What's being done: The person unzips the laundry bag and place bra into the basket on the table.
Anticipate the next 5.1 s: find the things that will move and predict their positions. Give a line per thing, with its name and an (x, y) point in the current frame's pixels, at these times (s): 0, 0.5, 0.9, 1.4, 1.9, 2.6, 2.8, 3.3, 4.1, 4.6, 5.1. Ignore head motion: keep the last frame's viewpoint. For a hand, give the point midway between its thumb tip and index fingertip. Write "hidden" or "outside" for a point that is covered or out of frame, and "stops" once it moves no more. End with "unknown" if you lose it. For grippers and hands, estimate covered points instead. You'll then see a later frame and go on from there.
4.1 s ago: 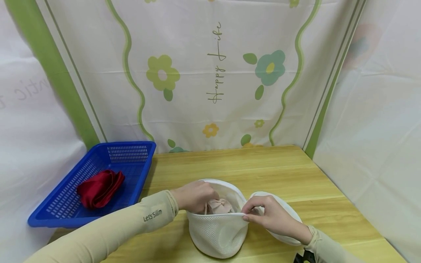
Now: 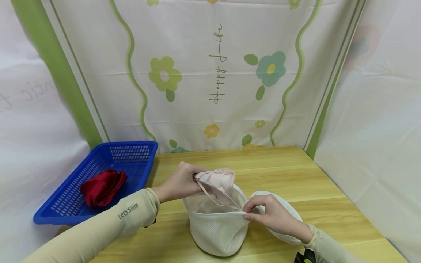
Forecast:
pale pink bra: (216, 183) (212, 178) (206, 174) (198, 166) (187, 161) (168, 158) (164, 157) (154, 151) (130, 150) (127, 158) (125, 162)
left hand: (212, 187) (208, 181) (202, 175) (194, 168) (182, 164) (163, 162) (160, 162) (148, 156) (123, 152) (117, 163) (117, 166)

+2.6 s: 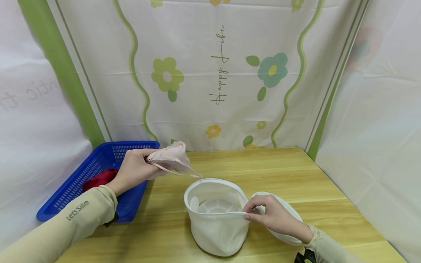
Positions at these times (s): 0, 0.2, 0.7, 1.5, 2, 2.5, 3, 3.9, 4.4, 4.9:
pale pink bra: (170, 158) (166, 156) (156, 150) (132, 149) (129, 157) (127, 161) (122, 167) (124, 182) (125, 185) (127, 187)
left hand: (165, 162) (162, 161) (150, 155) (125, 151) (120, 162) (119, 165) (114, 168) (120, 180) (122, 181) (125, 184)

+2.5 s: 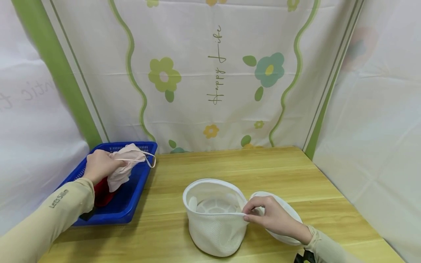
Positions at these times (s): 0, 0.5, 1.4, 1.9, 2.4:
pale pink bra: (124, 162) (119, 168) (122, 183) (122, 186) (125, 188)
left hand: (116, 166) (111, 169) (117, 181) (119, 182) (122, 185)

